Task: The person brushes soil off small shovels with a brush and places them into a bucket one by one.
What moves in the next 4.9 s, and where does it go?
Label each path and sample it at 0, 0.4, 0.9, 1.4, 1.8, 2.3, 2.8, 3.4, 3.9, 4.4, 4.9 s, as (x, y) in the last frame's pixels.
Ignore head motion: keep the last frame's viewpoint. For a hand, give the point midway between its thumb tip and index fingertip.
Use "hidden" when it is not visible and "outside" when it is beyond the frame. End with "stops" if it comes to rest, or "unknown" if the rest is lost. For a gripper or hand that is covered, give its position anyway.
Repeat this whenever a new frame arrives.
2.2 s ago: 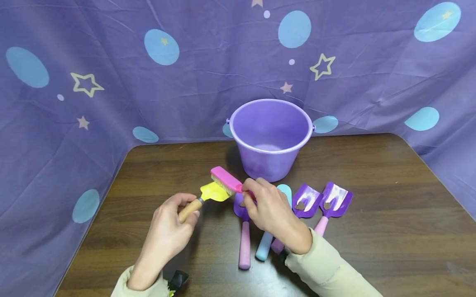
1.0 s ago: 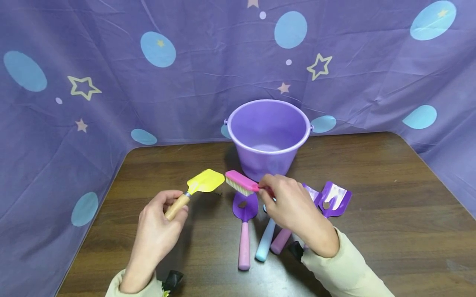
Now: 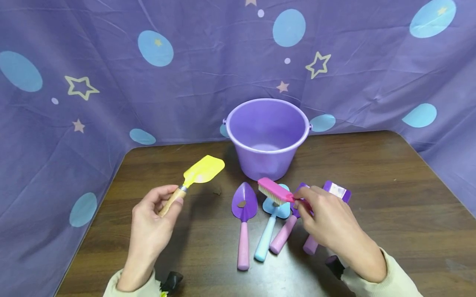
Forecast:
yellow shovel with wooden handle: (188, 181) (188, 175) (192, 161) (219, 137) (240, 130) (253, 128) hidden hidden hidden hidden (260, 148)
pink scrub brush: (283, 194) (302, 192) (323, 181) (333, 177) (330, 177) (321, 180) stops
left hand: (174, 194) (174, 187) (177, 173) (200, 147) (223, 134) (243, 127) (259, 132) (258, 134) (261, 136) (263, 142) (257, 131)
right hand: (292, 203) (310, 199) (332, 188) (342, 183) (338, 184) (330, 187) (327, 186) stops

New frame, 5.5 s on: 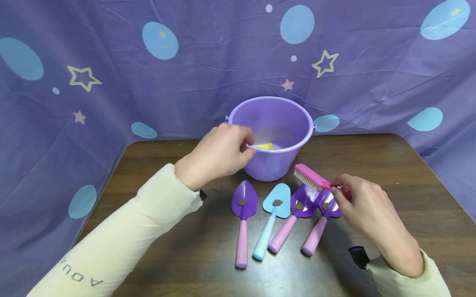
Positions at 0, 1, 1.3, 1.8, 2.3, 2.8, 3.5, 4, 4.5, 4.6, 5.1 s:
pink scrub brush: (320, 180) (319, 181) (318, 182) (317, 183) (315, 184) (315, 184) (314, 185) (312, 185) (309, 187) (307, 187) (301, 191)
pointed purple trowel with pink handle: (244, 219) (244, 219) (244, 219) (244, 219) (243, 219) (242, 219) (239, 219) (237, 217) stops
left hand: (246, 149) (238, 213) (236, 223) (235, 230) (237, 234) (233, 235) (227, 235) (224, 232) (224, 230) (223, 230) (219, 228)
right hand: (328, 188) (326, 188) (325, 189) (324, 189) (322, 190) (322, 191) (322, 191) (320, 192) (317, 195) (317, 196) (309, 201)

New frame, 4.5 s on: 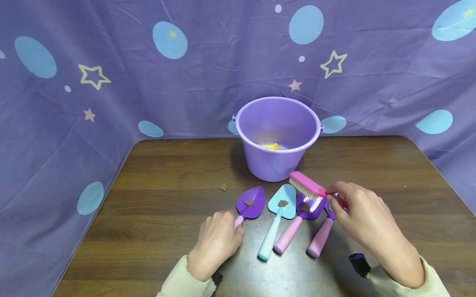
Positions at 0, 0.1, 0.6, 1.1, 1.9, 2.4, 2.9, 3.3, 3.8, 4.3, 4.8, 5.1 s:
pink scrub brush: (315, 188) (314, 188) (308, 192) (299, 195) (262, 198) (247, 206) (252, 200) (258, 195) (248, 202) (253, 201) (261, 193) (261, 187)
pointed purple trowel with pink handle: (242, 216) (242, 216) (239, 215) (235, 212) (230, 209) (229, 210) (230, 211) (230, 212) (227, 211) stops
left hand: (229, 229) (229, 229) (225, 227) (221, 221) (215, 220) (214, 219) (214, 222) stops
right hand: (324, 196) (324, 197) (316, 201) (308, 204) (270, 208) (256, 216) (260, 213) (265, 207) (257, 212) (262, 215) (267, 207) (266, 201)

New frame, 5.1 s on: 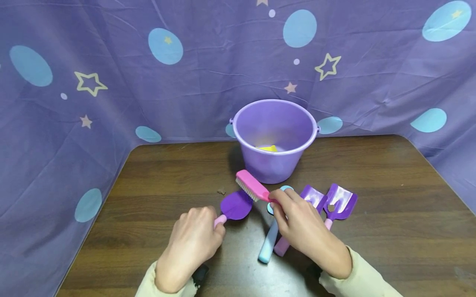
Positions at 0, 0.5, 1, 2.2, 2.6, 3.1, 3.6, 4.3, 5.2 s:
pink scrub brush: (260, 190) (246, 210) (258, 200) (270, 189) (269, 190) (268, 190) (260, 196) (247, 209) (250, 206)
pointed purple trowel with pink handle: (225, 216) (227, 215) (228, 216) (231, 213) (235, 213) stops
left hand: (211, 226) (212, 226) (212, 227) (219, 221) (221, 223) (218, 222) (223, 217) stops
right hand: (265, 204) (254, 223) (264, 216) (278, 202) (277, 202) (276, 202) (270, 207) (253, 219) (256, 220)

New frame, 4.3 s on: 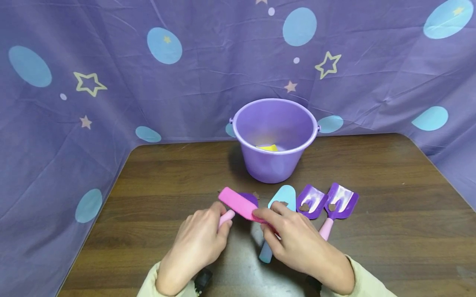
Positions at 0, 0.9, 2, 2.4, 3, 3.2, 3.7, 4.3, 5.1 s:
pink scrub brush: (248, 209) (251, 205) (267, 194) (250, 202) (263, 197) (267, 197) (248, 202) (259, 197) (274, 197)
right hand: (254, 219) (257, 220) (270, 206) (258, 212) (267, 207) (271, 207) (257, 213) (268, 212) (280, 211)

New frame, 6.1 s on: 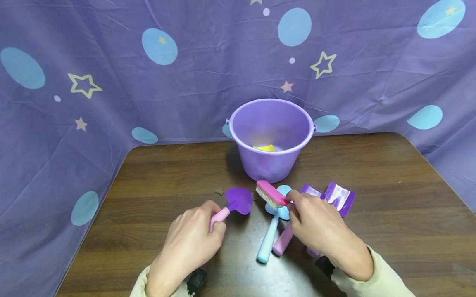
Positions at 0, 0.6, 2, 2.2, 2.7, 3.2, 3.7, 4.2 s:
pink scrub brush: (277, 197) (294, 192) (307, 193) (308, 192) (317, 186) (319, 185) stops
pointed purple trowel with pink handle: (228, 210) (224, 199) (208, 165) (218, 158) (247, 139) (267, 133) hidden hidden
left hand: (212, 219) (207, 211) (189, 180) (198, 172) (232, 147) (247, 138) (260, 140) (262, 138)
right hand: (283, 206) (301, 199) (315, 201) (316, 200) (323, 193) (325, 191) (327, 192) (329, 191)

